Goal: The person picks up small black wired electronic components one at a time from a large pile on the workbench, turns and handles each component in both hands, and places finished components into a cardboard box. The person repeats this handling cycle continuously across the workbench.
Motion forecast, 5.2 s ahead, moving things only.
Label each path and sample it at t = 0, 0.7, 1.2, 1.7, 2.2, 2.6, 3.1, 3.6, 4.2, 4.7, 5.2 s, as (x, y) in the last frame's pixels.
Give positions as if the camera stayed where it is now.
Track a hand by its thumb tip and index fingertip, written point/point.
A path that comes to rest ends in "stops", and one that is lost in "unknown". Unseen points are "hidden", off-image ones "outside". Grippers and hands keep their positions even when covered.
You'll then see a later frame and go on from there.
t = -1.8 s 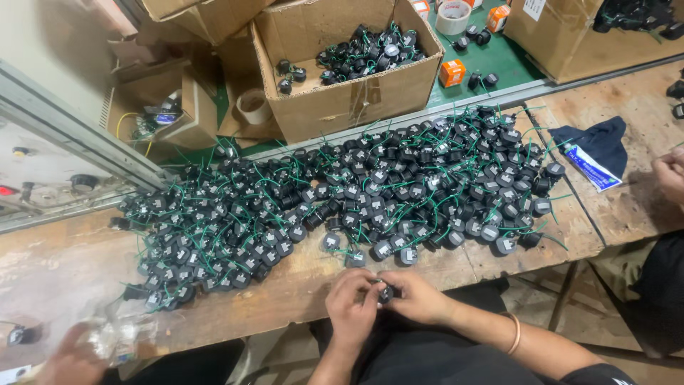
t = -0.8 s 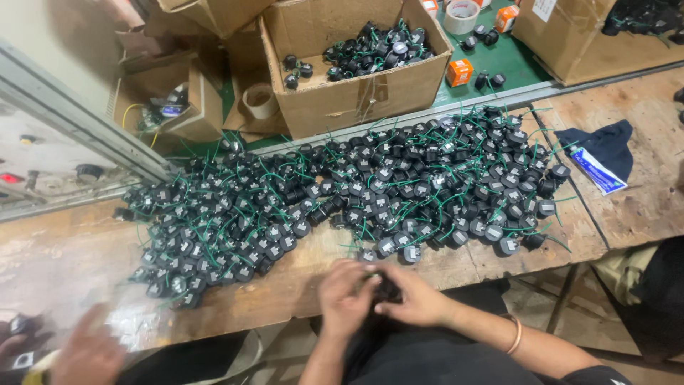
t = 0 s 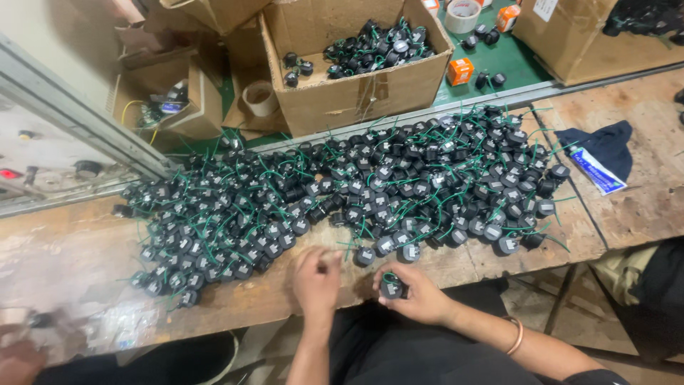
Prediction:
black round component with green wire: (364, 256) (391, 218) (370, 238) (372, 259) (388, 267) (355, 281) (366, 272) (367, 250) (364, 247) (346, 232) (355, 254)
black round component with green wire: hidden hidden hidden hidden hidden (340, 278) (349, 270) (352, 247) (353, 240) (336, 228) (346, 250)
black round component with green wire: hidden hidden hidden hidden (306, 237) (306, 237) (306, 237) (310, 239) (349, 254) hidden hidden
black round component with green wire: hidden hidden hidden (322, 233) (318, 240) (318, 240) (318, 240) (318, 240) (327, 245) (330, 241) (344, 261)
black round component with green wire: hidden hidden hidden hidden hidden hidden hidden hidden (312, 250) (295, 224) (300, 261)
left hand: (336, 258)/(327, 254) (383, 198)/(386, 192) (335, 216)/(332, 211) (325, 234)/(313, 225) (323, 245)/(321, 239) (326, 267)/(326, 262) (345, 265)/(340, 261) (314, 233)/(309, 230) (319, 239)/(318, 238) (326, 232)/(317, 230) (288, 273)/(300, 266)
right hand: (379, 300)/(375, 281) (388, 234)/(381, 212) (359, 252)/(360, 240) (357, 272)/(363, 261) (369, 278)/(379, 268) (340, 293)/(334, 269) (350, 284)/(346, 264) (354, 253)/(349, 239) (355, 252)/(351, 236) (332, 238)/(332, 226) (349, 257)/(341, 248)

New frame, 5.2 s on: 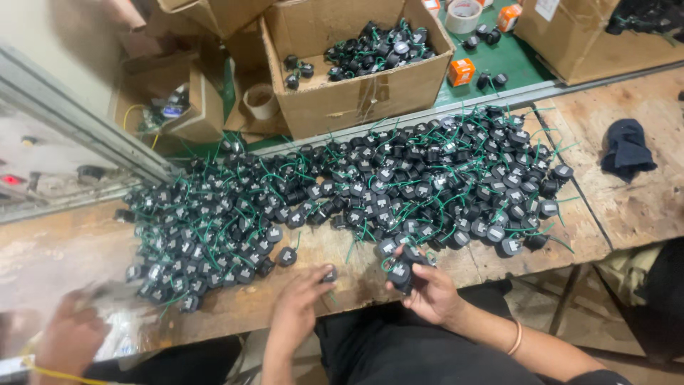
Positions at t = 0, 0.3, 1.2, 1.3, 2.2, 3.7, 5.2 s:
black round component with green wire: (425, 260) (446, 266) (415, 302) (431, 268) hidden hidden hidden
black round component with green wire: (409, 255) (430, 258) (396, 291) (410, 260) hidden hidden hidden
black round component with green wire: (399, 273) (411, 267) hidden hidden hidden hidden hidden
black round component with green wire: (329, 275) (335, 283) (371, 299) (385, 267) hidden hidden hidden
black round component with green wire: (286, 257) (286, 257) (286, 257) (286, 257) (287, 305) outside (486, 362)
black round component with green wire: hidden hidden hidden hidden hidden (345, 376) outside
left hand: (310, 297)/(330, 284) (326, 278)/(329, 268) (345, 303)/(333, 303) (313, 298)/(306, 299) (271, 324)/(270, 311) outside outside/(473, 380)
right hand: (418, 266)/(399, 252) (432, 274)/(418, 252) (390, 330)/(386, 287) (402, 296)/(397, 256) (372, 265)/(355, 231) outside outside

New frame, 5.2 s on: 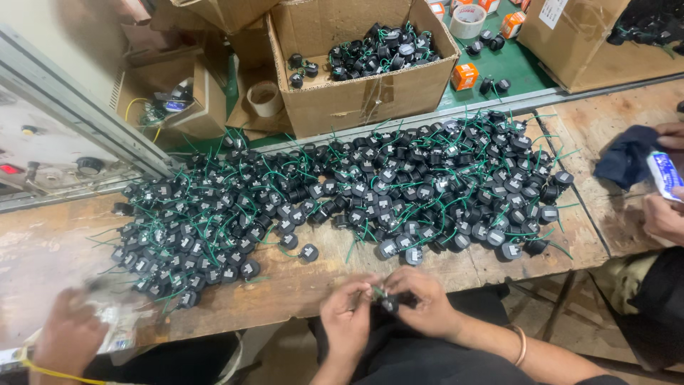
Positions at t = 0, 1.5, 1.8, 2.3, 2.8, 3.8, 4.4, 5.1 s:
black round component with green wire: (388, 303) (433, 314) (435, 314) hidden hidden hidden hidden hidden
black round component with green wire: (309, 252) (330, 266) (320, 277) (434, 299) (434, 310) (454, 311) (428, 305) (418, 275)
black round component with green wire: hidden hidden (319, 231) (319, 231) (319, 231) (343, 245) (404, 297) (397, 283)
left hand: (373, 291)/(369, 285) (343, 269)/(325, 258) (335, 270)/(327, 259) (432, 288)/(435, 278) (431, 300)/(427, 297) (336, 249)/(335, 247) (392, 300)/(392, 292) (341, 270)/(339, 261)
right hand: (390, 306)/(393, 295) (423, 322)/(409, 311) (422, 327)/(407, 305) (423, 319)/(418, 293) (424, 327)/(419, 301) (425, 328)/(429, 308) (401, 315)/(397, 284) (411, 291)/(398, 260)

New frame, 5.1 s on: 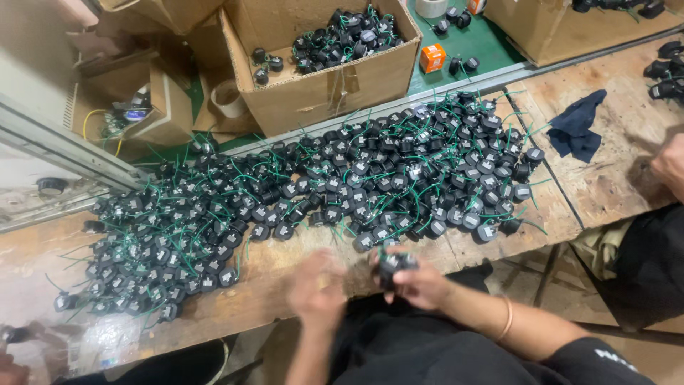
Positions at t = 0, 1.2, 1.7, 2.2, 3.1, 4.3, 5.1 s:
black round component with green wire: hidden (355, 282) (378, 277) (379, 292) (362, 284) (357, 275) (373, 278)
left hand: (334, 266)/(331, 259) (354, 282)/(365, 262) (367, 276)/(364, 272) (245, 286)/(225, 285) (84, 364)/outside outside (280, 254)/(265, 243)
right hand: (398, 278)/(385, 251) (383, 283)/(363, 238) (374, 295)/(367, 278) (372, 310)/(369, 285) (357, 303)/(353, 282) (352, 295)/(347, 273) (362, 292)/(357, 273)

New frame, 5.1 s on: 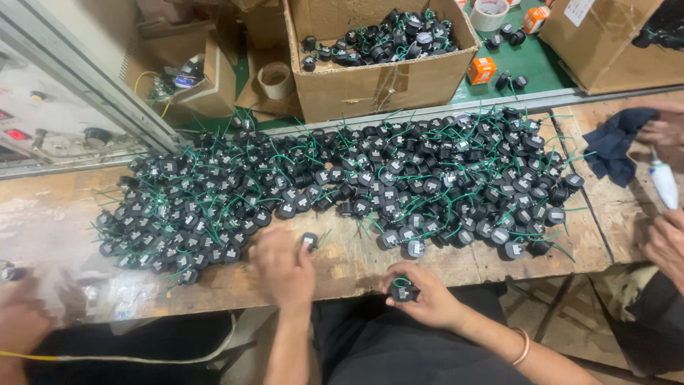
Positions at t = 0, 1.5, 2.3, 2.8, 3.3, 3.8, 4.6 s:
black round component with green wire: (403, 289) (427, 308) (413, 79) hidden hidden hidden hidden
black round component with green wire: (309, 242) (416, 291) (421, 68) hidden hidden hidden hidden
black round component with green wire: hidden hidden hidden (309, 242) (353, 276) (381, 293) (393, 279)
black round component with green wire: hidden hidden hidden (326, 236) (330, 248) (330, 248) (359, 270)
left hand: (308, 247)/(296, 232) (402, 296)/(412, 284) (308, 223)/(280, 206) (323, 236)/(314, 228) (342, 267)/(346, 265) (387, 287)/(374, 282) (349, 262)/(357, 254)
right hand: (389, 301)/(387, 280) (424, 295)/(404, 295) (419, 54)/(413, 44) (362, 257)/(356, 251) (381, 302)/(378, 260) (379, 302)/(374, 280) (384, 298)/(379, 254)

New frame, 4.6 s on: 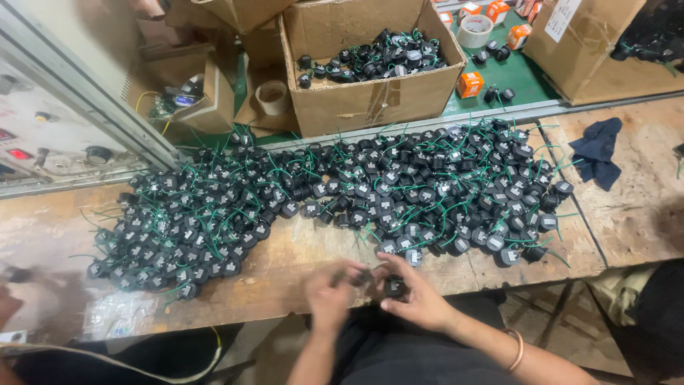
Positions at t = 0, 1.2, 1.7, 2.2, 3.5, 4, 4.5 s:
black round component with green wire: (360, 278) (388, 294) (393, 298) hidden hidden hidden hidden
black round component with green wire: hidden (324, 230) (315, 238) (382, 292) (358, 300) (361, 300) (395, 284)
left hand: (350, 271)/(358, 262) (334, 238)/(319, 223) (323, 244)/(317, 239) (374, 270)/(380, 267) (79, 305)/(85, 288) (68, 283)/(69, 268) (274, 288)/(249, 266)
right hand: (386, 306)/(380, 262) (383, 307)/(369, 284) (387, 307)/(375, 297) (380, 313)/(371, 279) (361, 316)/(354, 294) (361, 314)/(356, 291) (393, 303)/(386, 276)

